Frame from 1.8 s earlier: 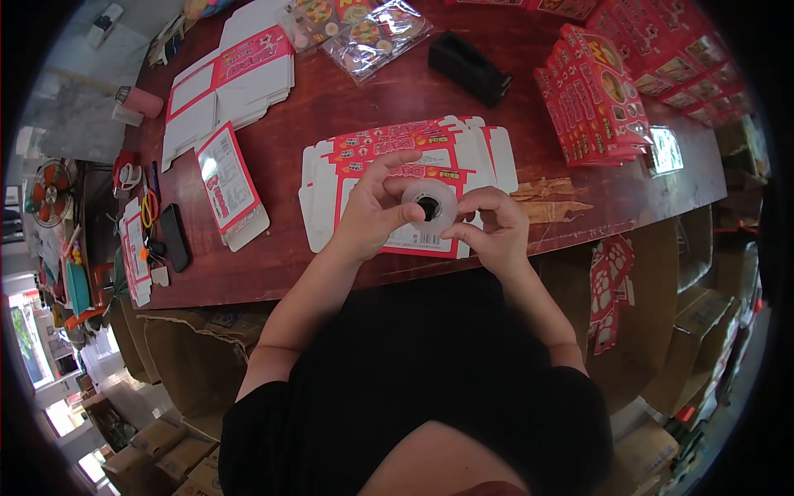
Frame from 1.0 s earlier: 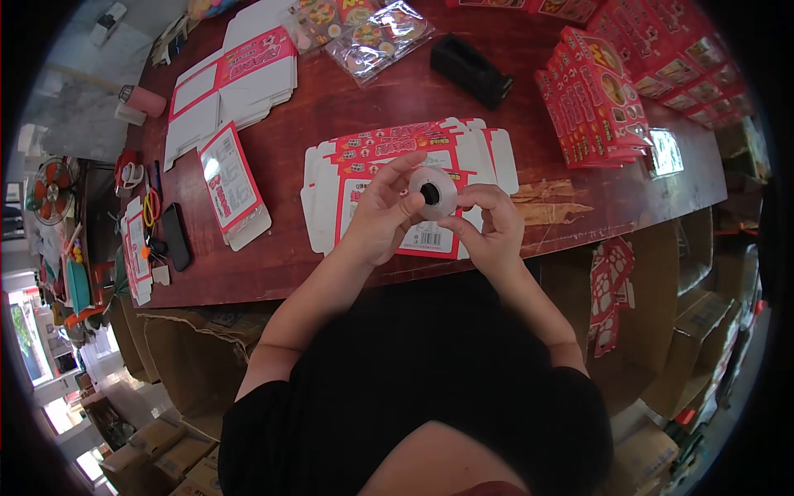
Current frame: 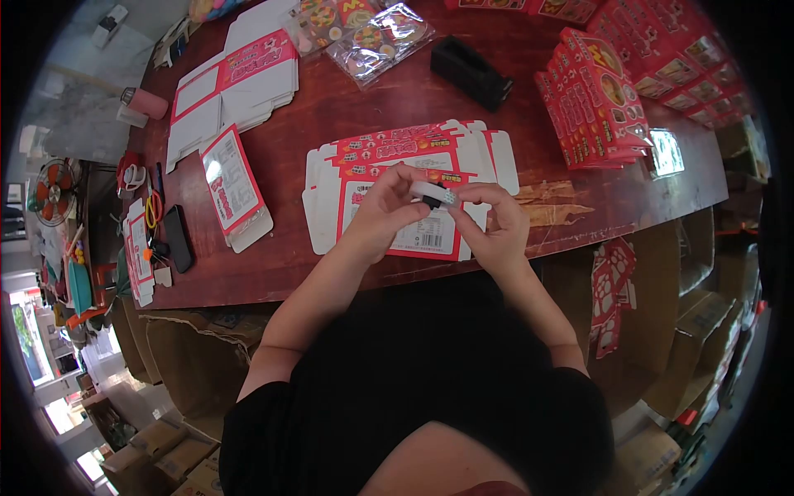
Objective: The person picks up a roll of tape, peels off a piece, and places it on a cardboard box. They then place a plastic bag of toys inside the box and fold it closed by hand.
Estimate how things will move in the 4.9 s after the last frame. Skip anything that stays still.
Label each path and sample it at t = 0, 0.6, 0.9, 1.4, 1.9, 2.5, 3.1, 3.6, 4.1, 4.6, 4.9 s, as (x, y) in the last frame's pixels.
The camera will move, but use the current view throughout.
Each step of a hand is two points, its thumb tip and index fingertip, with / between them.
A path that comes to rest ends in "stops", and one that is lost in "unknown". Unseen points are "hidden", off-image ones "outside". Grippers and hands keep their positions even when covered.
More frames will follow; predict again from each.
clear tape roll with black core: (433, 195) (442, 208) (436, 203) (434, 198) (433, 198) (434, 191) (431, 195) stops
left hand: (422, 201)/(425, 171) (436, 218)/(441, 175) (433, 217)/(426, 174) (428, 211)/(419, 173) (428, 210)/(419, 173) (437, 210)/(422, 159) (432, 216)/(425, 176) (435, 216)/(427, 172) (437, 219)/(429, 188) stops
right hand: (450, 212)/(462, 194) (445, 238)/(462, 194) (447, 229)/(463, 201) (447, 222)/(457, 205) (446, 222)/(461, 200) (450, 213)/(459, 198) (454, 211)/(460, 198) (459, 211)/(460, 200) (452, 220)/(457, 209) stops

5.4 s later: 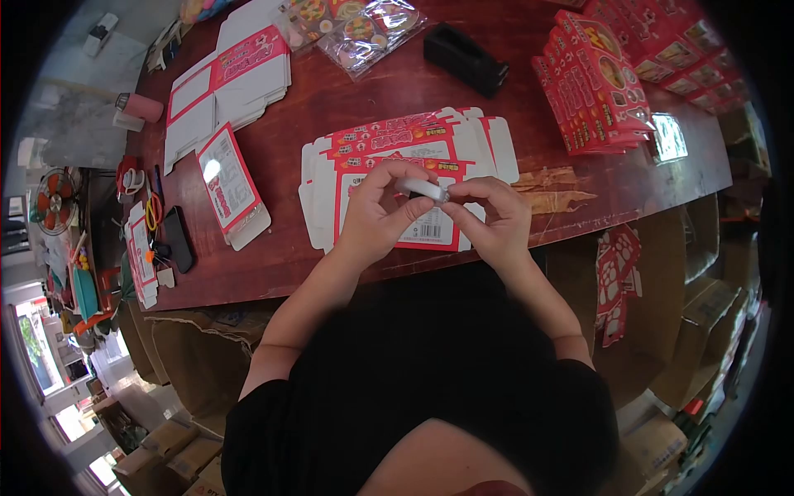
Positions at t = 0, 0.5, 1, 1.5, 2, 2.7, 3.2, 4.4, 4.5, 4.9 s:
clear tape roll with black core: (422, 190) (425, 205) (425, 210) (424, 209) (421, 205) (429, 184) (435, 195) (434, 202) stops
left hand: (431, 204)/(423, 177) (422, 218)/(416, 213) (418, 218)/(417, 220) (414, 220)/(418, 216) (419, 219)/(404, 192) (439, 205)/(427, 148) (423, 215)/(433, 165) (421, 212)/(447, 173) stops
right hand: (447, 207)/(452, 193) (444, 220)/(452, 211) (448, 224)/(451, 219) (444, 225)/(451, 219) (435, 226)/(448, 200) (435, 205)/(441, 182) (421, 223)/(427, 166) (426, 218)/(427, 180) stops

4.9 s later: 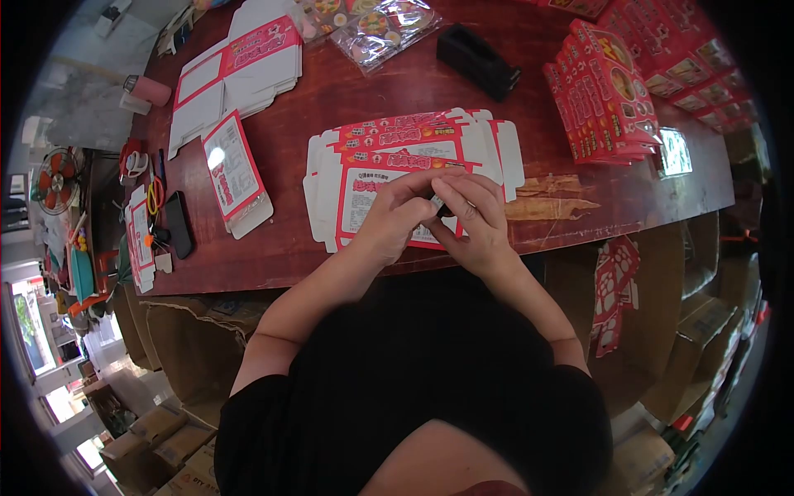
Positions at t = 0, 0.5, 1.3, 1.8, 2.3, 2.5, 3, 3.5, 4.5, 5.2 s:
left hand: (428, 210)/(457, 174) (428, 207)/(458, 173) (441, 213)/(441, 180) (428, 216)/(443, 189) (433, 217)/(445, 195) stops
right hand: (434, 217)/(433, 183) (436, 217)/(438, 179) (438, 214)/(459, 179) (447, 227)/(452, 211) (450, 225)/(454, 212) (451, 227)/(455, 214) (453, 230)/(458, 215) (457, 229)/(462, 219) stops

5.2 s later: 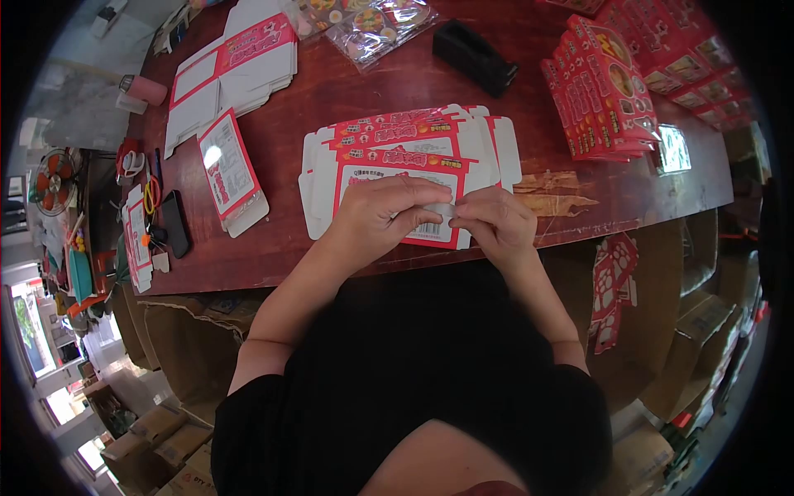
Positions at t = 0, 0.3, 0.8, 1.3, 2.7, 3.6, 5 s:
clear tape roll with black core: (437, 212) (438, 211) (435, 209) (436, 208) (441, 212) (431, 191) (466, 39)
left hand: (430, 215)/(446, 193) (430, 215)/(445, 191) (436, 215)/(440, 195) (434, 214)/(438, 194) (437, 217)/(447, 198) (423, 168)/(433, 163) (451, 30)/(458, 23)
right hand: (454, 222)/(459, 212) (458, 220)/(462, 207) (470, 214)/(465, 205) (469, 219)/(465, 209) (465, 216)/(466, 209) (481, 170)/(489, 153) (490, 50)/(505, 45)

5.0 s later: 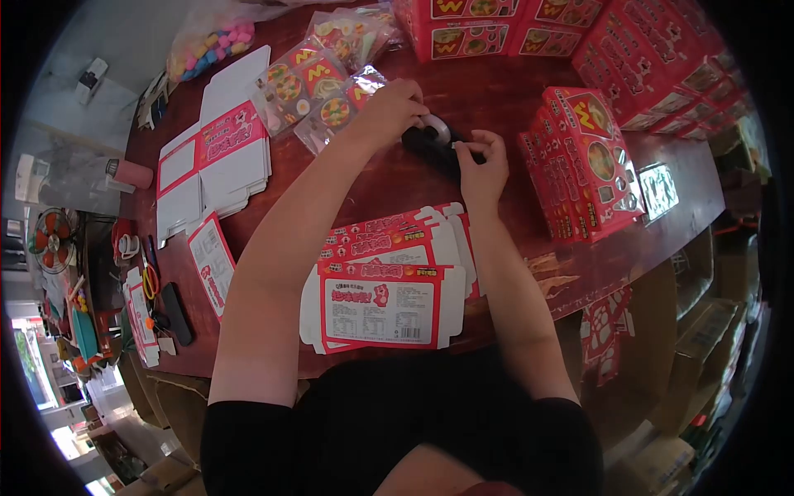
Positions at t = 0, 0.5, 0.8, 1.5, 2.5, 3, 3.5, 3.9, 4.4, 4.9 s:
clear tape roll with black core: (434, 129) (437, 133) (452, 137) stops
black tape dispenser: (440, 149) (442, 151) (450, 157) (470, 174) (457, 155) stops
small piece of tape: hidden hidden hidden (491, 171) (594, 266) (670, 315) (684, 297) (679, 250) hidden hidden
left hand: (417, 124)/(425, 115) (418, 133)/(429, 112) (424, 155)/(441, 119) (488, 166)/(437, 114) (474, 111)/(462, 89) (601, 328)/(617, 317) (622, 298)/(635, 282) stops
right hand: (459, 144)/(475, 134) (465, 146)/(480, 134) (486, 154)/(504, 148) (500, 176)/(513, 172) (606, 273)/(614, 266) (671, 322)/(675, 318) (686, 302)/(690, 298) (678, 253)/(682, 253) (657, 247)/(659, 245) (655, 252)/(655, 256)

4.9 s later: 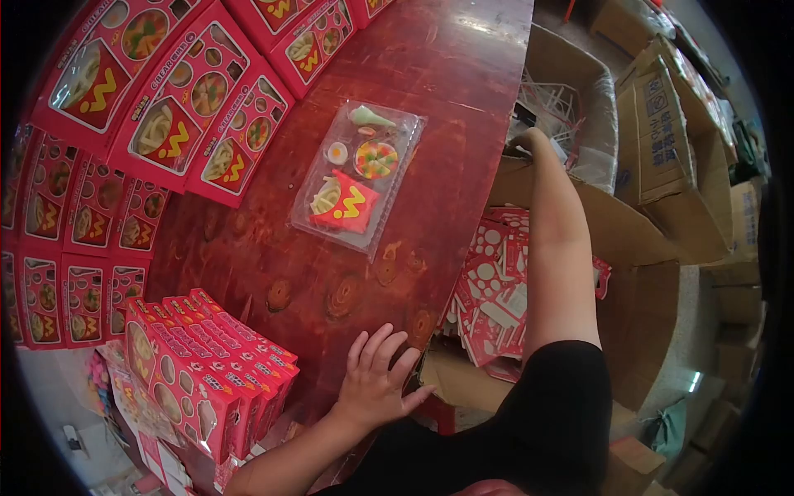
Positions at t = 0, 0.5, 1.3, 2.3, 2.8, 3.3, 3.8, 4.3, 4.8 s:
left hand: (430, 386)/(415, 352) (428, 389)/(411, 356) outside outside outside outside outside outside outside
right hand: (509, 146)/(517, 147) (612, 84)/(606, 87) outside/(301, 495) outside outside outside outside outside outside/(215, 489)

